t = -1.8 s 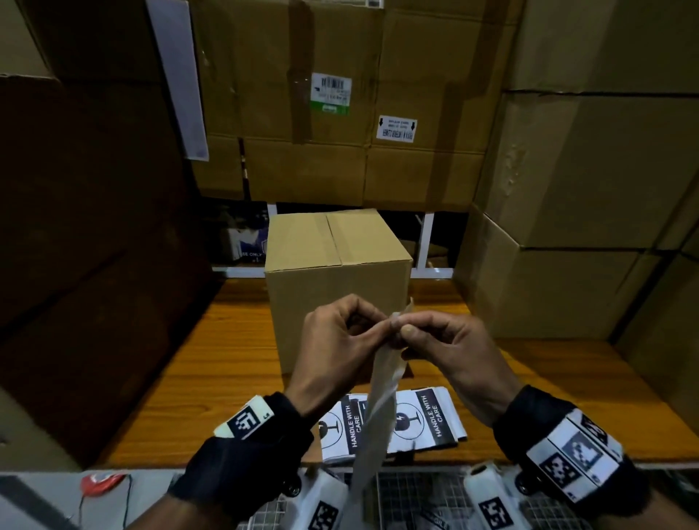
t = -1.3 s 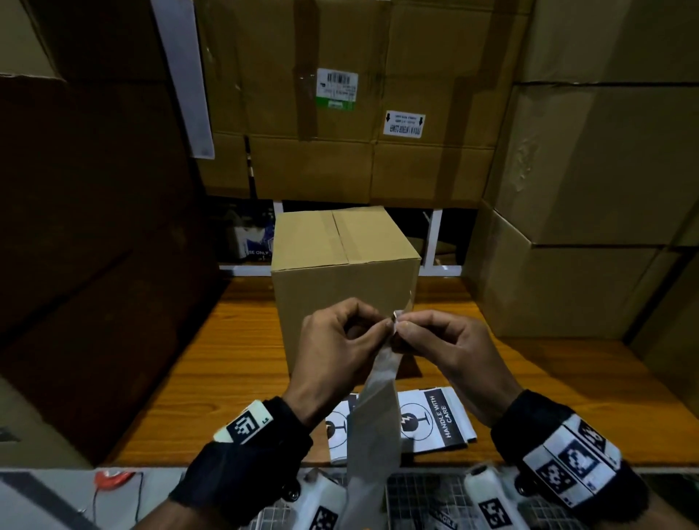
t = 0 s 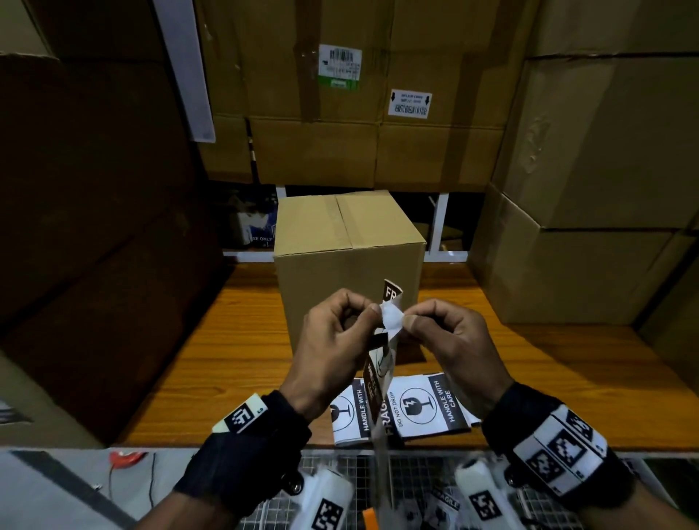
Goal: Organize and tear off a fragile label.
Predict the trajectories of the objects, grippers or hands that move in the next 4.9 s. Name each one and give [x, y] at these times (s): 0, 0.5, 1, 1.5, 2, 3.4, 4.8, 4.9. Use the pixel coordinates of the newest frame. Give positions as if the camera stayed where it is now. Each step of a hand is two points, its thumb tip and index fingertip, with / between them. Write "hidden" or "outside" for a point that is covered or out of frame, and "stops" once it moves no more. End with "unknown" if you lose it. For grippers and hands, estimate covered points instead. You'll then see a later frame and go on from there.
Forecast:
fragile label strip with white backing: [380, 388] [388, 388] [391, 391] [383, 387] [367, 377] [427, 335] [398, 404] [361, 396]
left hand: [375, 307]/[374, 319] [373, 306]/[374, 314] [375, 310]/[374, 326] [350, 317]/[344, 328] [321, 273]/[357, 274] [396, 355]/[390, 334] [378, 392]/[393, 371] [397, 421]/[402, 402]
right hand: [403, 319]/[402, 326] [433, 312]/[416, 322] [390, 332]/[399, 325] [406, 324]/[400, 313] [414, 335]/[411, 322] [466, 284]/[459, 267] [436, 407]/[429, 394] [440, 408]/[429, 399]

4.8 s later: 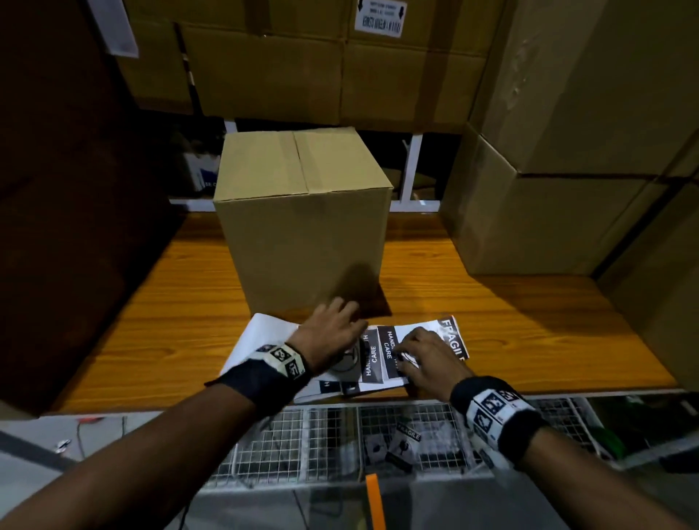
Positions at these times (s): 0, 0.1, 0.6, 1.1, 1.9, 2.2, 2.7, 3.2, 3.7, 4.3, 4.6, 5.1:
fragile label strip with white backing: [360, 358] [322, 351] [326, 353] [331, 353] [329, 355] [330, 355] [330, 354] stops
left hand: [340, 347]/[356, 326] [358, 374]/[364, 356] [386, 381]/[376, 354] [382, 382]/[369, 376] [377, 365]/[365, 361] [373, 364]/[363, 363] [370, 364]/[358, 366] [362, 368]/[365, 350] [383, 365]/[370, 369] [375, 361]/[360, 363] [369, 356]/[359, 363] [370, 358]/[364, 350]
right hand: [398, 360]/[392, 347] [402, 361]/[392, 352] [408, 351]/[398, 355] [405, 349]/[399, 351] [388, 372]/[398, 352] [387, 372]/[398, 352] [382, 372]/[398, 353] [382, 373]/[398, 353] [400, 360]/[399, 353] [386, 359]/[399, 352] stops

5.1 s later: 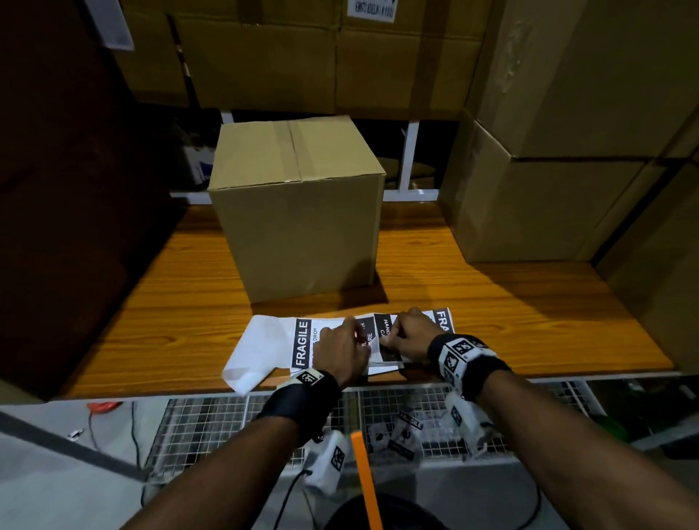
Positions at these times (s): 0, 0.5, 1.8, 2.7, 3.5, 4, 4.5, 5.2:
left hand: [367, 343]/[361, 336] [380, 327]/[366, 350] [363, 334]/[357, 342] [370, 347]/[361, 345] [374, 382]/[362, 362] [382, 398]/[368, 339] [368, 408]/[370, 339] [361, 404]/[360, 345]
right hand: [381, 340]/[393, 339] [387, 342]/[394, 334] [386, 342]/[393, 335] [388, 342]/[394, 336] [388, 343]/[394, 335] [397, 339]/[395, 337] [395, 343]/[393, 339] [381, 353]/[394, 337]

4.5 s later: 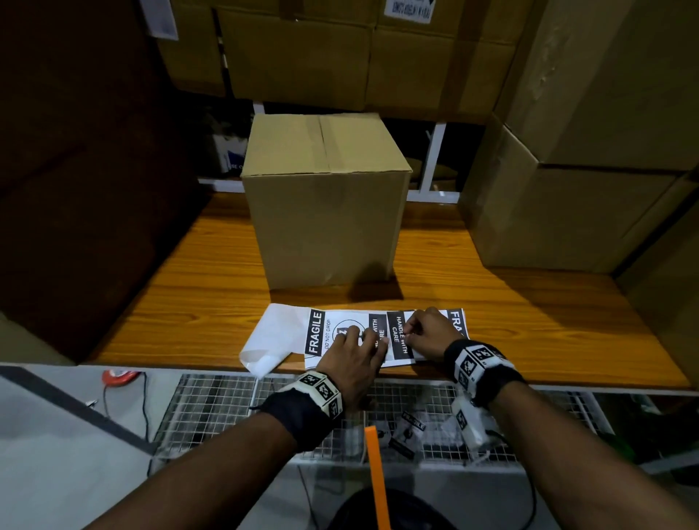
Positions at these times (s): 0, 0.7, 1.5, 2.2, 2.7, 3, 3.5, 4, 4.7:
fragile label strip with white backing: [341, 331] [341, 331] [350, 331] [348, 328] [327, 334] [340, 315] outside [493, 322] [447, 327]
left hand: [377, 399]/[384, 332] [371, 394]/[374, 337] [367, 390]/[376, 345] [358, 379]/[360, 341] [418, 377]/[401, 376] [426, 353]/[407, 337] outside/[685, 144] [402, 309]/[397, 325] [364, 334]/[361, 331]
right hand: [407, 339]/[406, 334] [393, 347]/[407, 332] [462, 343]/[443, 329] [448, 366]/[445, 362] [418, 357]/[418, 357] [421, 322]/[422, 323] outside [413, 312]/[415, 312] [389, 345]/[381, 330]

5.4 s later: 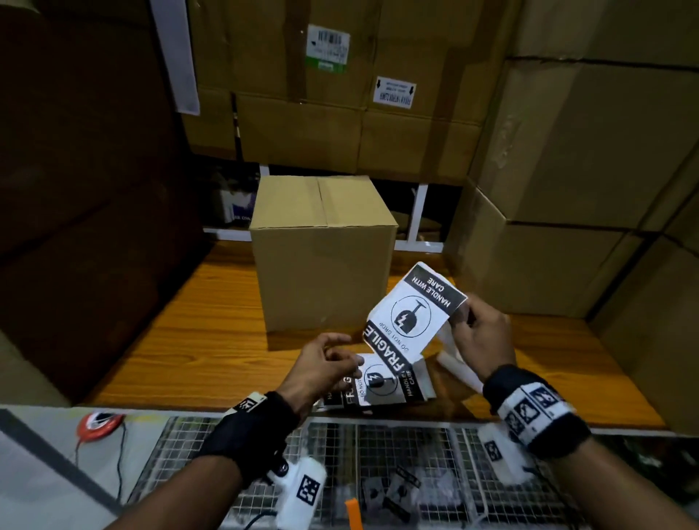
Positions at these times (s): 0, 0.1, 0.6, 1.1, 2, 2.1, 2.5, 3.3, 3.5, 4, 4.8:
fragile label strip with white backing: [413, 319] [420, 317] [397, 348] [442, 364] [474, 377] [489, 372] [479, 368] [471, 365] [473, 365] [472, 363] [483, 355]
stack of fragile labels: [377, 384] [377, 384] [377, 384] [377, 384] [396, 375] [392, 376] [363, 384] [351, 388] [354, 389] [363, 391] [354, 385]
left hand: [360, 359]/[350, 339] [366, 340]/[351, 320] [392, 332]/[388, 319] [393, 336]/[379, 334] [354, 413]/[360, 378] [349, 414]/[355, 380] [306, 407]/[312, 391] [283, 400]/[286, 388] [295, 417]/[301, 389] [287, 428]/[297, 399] [303, 413]/[286, 409]
right hand: [458, 308]/[451, 313] [450, 307]/[441, 297] [444, 328]/[435, 283] [492, 346]/[495, 332] [501, 366]/[507, 349] [448, 377]/[451, 367] [420, 413]/[419, 369] [442, 416]/[437, 386] [453, 410]/[447, 394] [462, 428]/[455, 393] [486, 408]/[479, 370]

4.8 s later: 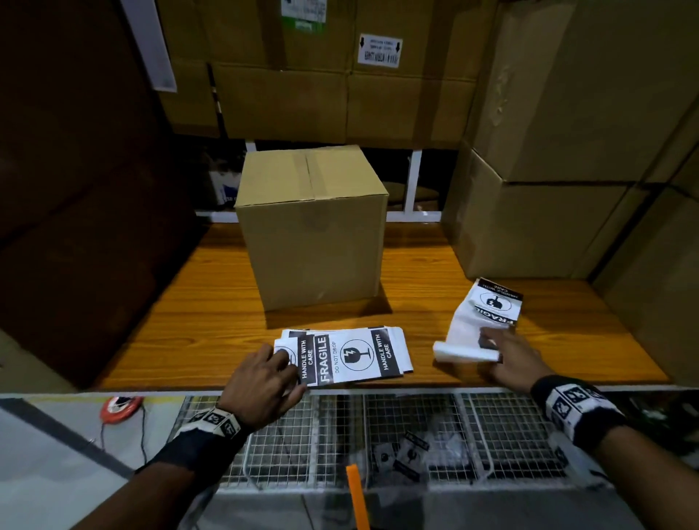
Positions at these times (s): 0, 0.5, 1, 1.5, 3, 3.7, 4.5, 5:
fragile label strip with white backing: [483, 321] [494, 307] [487, 315] stops
left hand: [304, 386]/[286, 383] [375, 377]/[374, 365] [352, 376]/[358, 365] [355, 365]/[357, 347] [359, 365]/[366, 335] [359, 360]/[368, 335] [360, 358]/[373, 332] [359, 363]/[378, 334]
right hand: [485, 372]/[478, 336] [455, 322]/[450, 317] [388, 337]/[388, 333] [384, 337]/[386, 332] [385, 332]/[389, 329] [383, 337]/[388, 335] [400, 334]/[388, 310] [396, 339]/[394, 331]

